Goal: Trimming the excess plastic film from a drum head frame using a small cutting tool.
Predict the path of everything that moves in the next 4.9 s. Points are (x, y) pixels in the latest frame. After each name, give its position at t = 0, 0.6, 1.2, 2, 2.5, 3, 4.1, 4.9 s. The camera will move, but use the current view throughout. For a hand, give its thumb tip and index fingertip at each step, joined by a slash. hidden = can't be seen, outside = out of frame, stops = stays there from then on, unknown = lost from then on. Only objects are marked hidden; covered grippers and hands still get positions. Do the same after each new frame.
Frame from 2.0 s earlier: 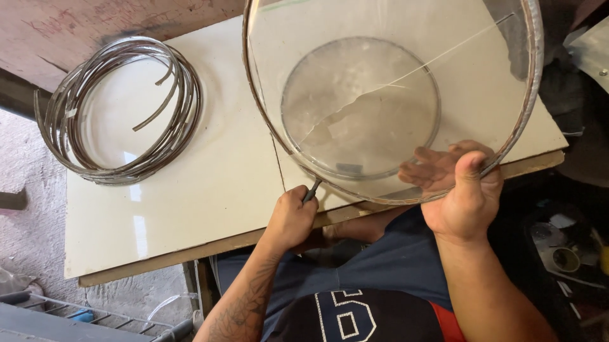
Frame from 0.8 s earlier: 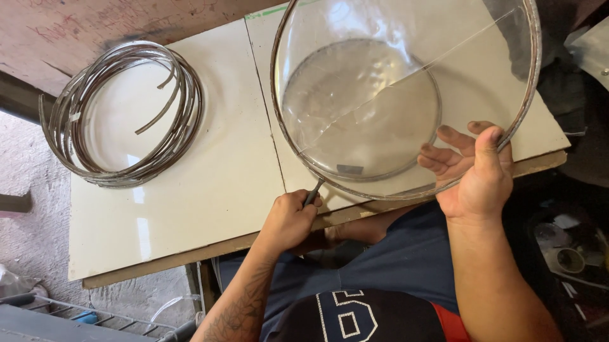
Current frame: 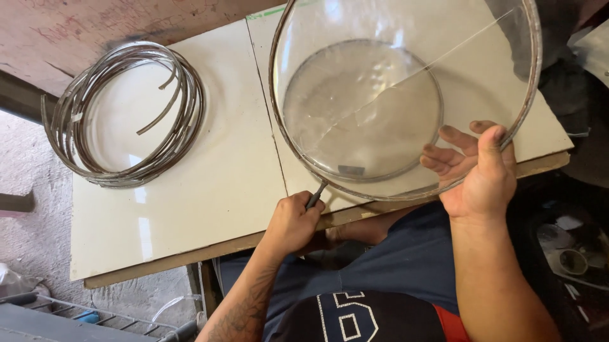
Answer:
clear cracked drum head with metal rim: (405, 70) (408, 73) (404, 73) (394, 75) (373, 101) (365, 105) (355, 100) (348, 104)
small dark metal nippers: (316, 197) (305, 194) (302, 194) (301, 197) (263, 180) (274, 183) stops
left hand: (320, 204)/(308, 218) (301, 208)/(312, 204) (297, 207)/(309, 206) (300, 205)/(289, 215) (269, 192)/(271, 185) (276, 196)/(272, 189) stops
right hand: (497, 126)/(474, 130) (505, 126)/(480, 129) (502, 128)/(479, 130) (496, 118)/(473, 122) (448, 116)/(431, 121) (420, 129)/(417, 131) (409, 117)/(404, 122) (407, 135)/(425, 142)

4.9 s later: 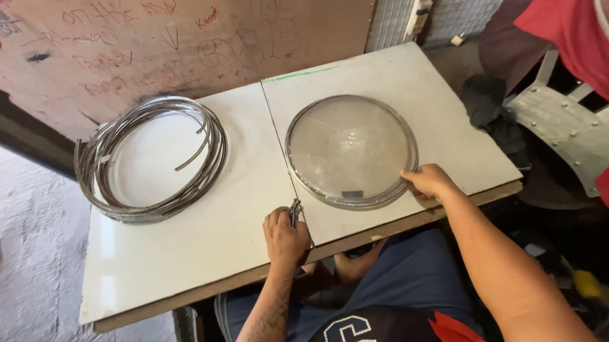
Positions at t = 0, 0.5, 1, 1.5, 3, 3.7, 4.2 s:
clear cracked drum head with metal rim: (352, 149) (351, 150) (352, 151) (352, 150) (369, 161) (384, 139) (418, 108)
small dark metal nippers: (294, 212) (296, 215) (298, 219) (299, 214) (297, 211) (319, 230) (341, 216)
left hand: (295, 226)/(292, 220) (296, 227)/(294, 221) (298, 229)/(295, 223) (300, 224)/(296, 218) (298, 224)/(294, 220) (329, 234)/(328, 238) (341, 231)/(348, 210)
right hand: (403, 172)/(416, 178) (417, 158)/(419, 160) (420, 160)/(421, 162) (414, 161)/(415, 160) (421, 156)/(422, 164) (436, 149)/(442, 160) (483, 137)/(494, 145)

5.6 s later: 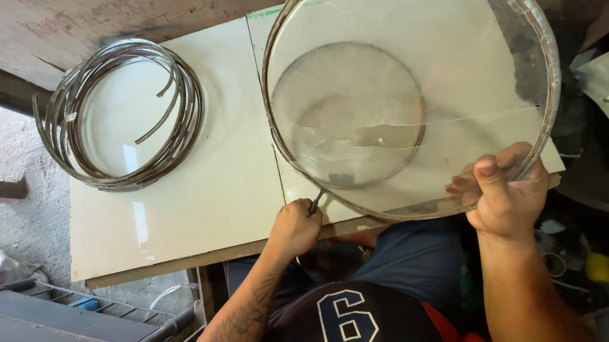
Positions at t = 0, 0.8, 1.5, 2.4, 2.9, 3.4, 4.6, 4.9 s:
clear cracked drum head with metal rim: (410, 84) (419, 86) (432, 86) (425, 89) (427, 86) (427, 90) (421, 101) (417, 107)
small dark metal nippers: (315, 203) (316, 207) (315, 209) (316, 209) (317, 212) (321, 212) stops
left hand: (313, 216)/(304, 225) (310, 222)/(304, 226) (309, 225)/(318, 226) (313, 221)/(302, 228) (310, 228)/(321, 226) (319, 225)/(316, 234) (317, 225)/(306, 232) (322, 224)/(307, 232)
right hand: (480, 157)/(492, 167) (495, 150)/(504, 158) (512, 143)/(518, 149) (505, 151)/(511, 156) (509, 143)/(512, 152) (502, 155)/(510, 159) (501, 147)/(503, 157) (494, 149)/(496, 158)

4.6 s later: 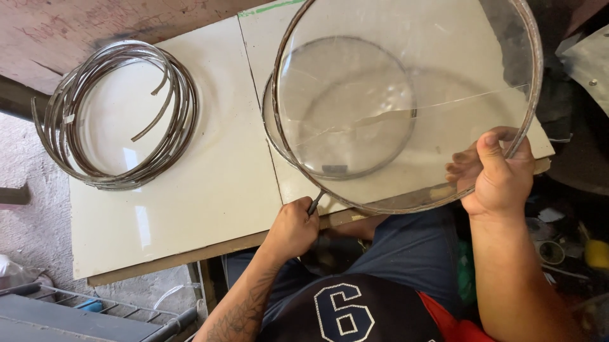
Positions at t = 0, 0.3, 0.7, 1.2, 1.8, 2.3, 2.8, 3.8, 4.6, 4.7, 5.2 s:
clear cracked drum head with metal rim: (407, 88) (403, 94) (429, 75) (436, 73) (426, 77) (418, 82) (421, 83) (414, 87) (432, 81) (430, 81) (424, 84)
small dark metal nippers: (314, 204) (316, 204) (308, 199) (318, 199) (317, 199) (316, 200) (318, 202) (319, 207) (322, 213) stops
left hand: (312, 215)/(300, 222) (316, 214)/(301, 222) (303, 216)/(313, 210) (313, 214)/(326, 207) (320, 204)/(304, 220) (314, 211)/(304, 219) (317, 218)/(318, 222) (315, 220)/(306, 226) (315, 232)/(319, 233) (316, 231)/(321, 232) (319, 226)/(318, 234)
right hand: (485, 129)/(488, 140) (479, 132)/(482, 141) (509, 128)/(510, 136) (515, 131)/(520, 140) (503, 147)/(505, 150) (490, 154)/(496, 155) (499, 137)/(500, 146) (490, 160)/(497, 160) (516, 141)/(515, 150) (514, 143)/(513, 151) (499, 156)/(503, 160)

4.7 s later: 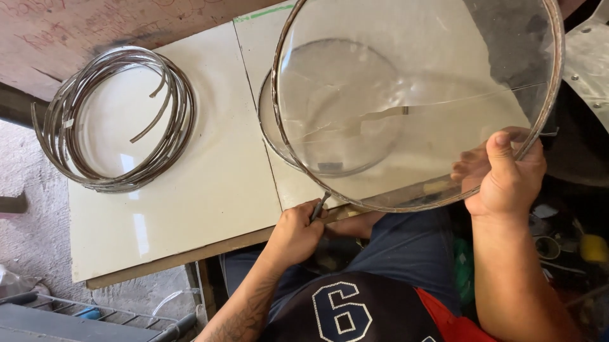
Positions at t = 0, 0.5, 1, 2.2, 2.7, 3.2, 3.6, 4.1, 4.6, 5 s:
clear cracked drum head with metal rim: (418, 76) (413, 78) (404, 74) (417, 69) (415, 71) (412, 75) (406, 80) (411, 78) (407, 79) (405, 76)
left hand: (312, 225)/(317, 226) (315, 220)/(315, 228) (313, 208)/(302, 217) (320, 216)/(313, 219) (315, 217)/(314, 222) (314, 209)/(300, 220) (308, 217)/(300, 222) (311, 221)/(323, 218) (322, 214)/(312, 227) (316, 210)/(304, 219)
right hand: (498, 131)/(499, 140) (485, 144)/(490, 149) (469, 163)/(472, 165) (493, 134)/(491, 144) (491, 141)/(490, 148) (489, 145)/(487, 151) (486, 138)/(484, 146) (487, 131)/(487, 141) (482, 146)/(483, 151) (477, 156)/(477, 159)

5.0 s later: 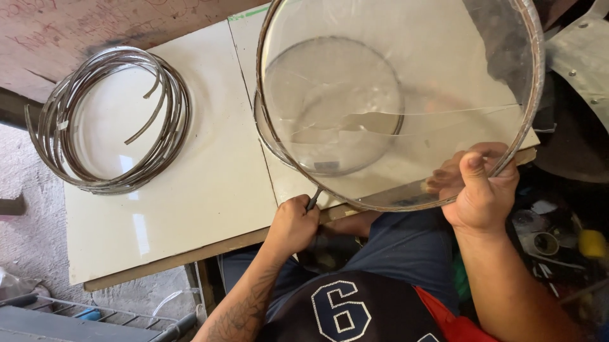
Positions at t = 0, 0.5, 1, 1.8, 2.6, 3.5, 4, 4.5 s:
clear cracked drum head with metal rim: (400, 75) (398, 81) (403, 72) (394, 74) (396, 76) (405, 81) (406, 76) (397, 89)
left hand: (313, 210)/(300, 219) (309, 214)/(301, 222) (308, 218)/(321, 214) (319, 213)/(309, 227) (313, 216)/(303, 222) (315, 217)/(311, 222) (309, 209)/(293, 219) (307, 214)/(294, 222)
right hand: (473, 155)/(472, 159) (475, 129)/(474, 138) (482, 127)/(479, 137) (467, 144)/(467, 148) (469, 134)/(469, 142) (483, 126)/(483, 137) (484, 145)/(481, 150) (480, 121)/(476, 134)

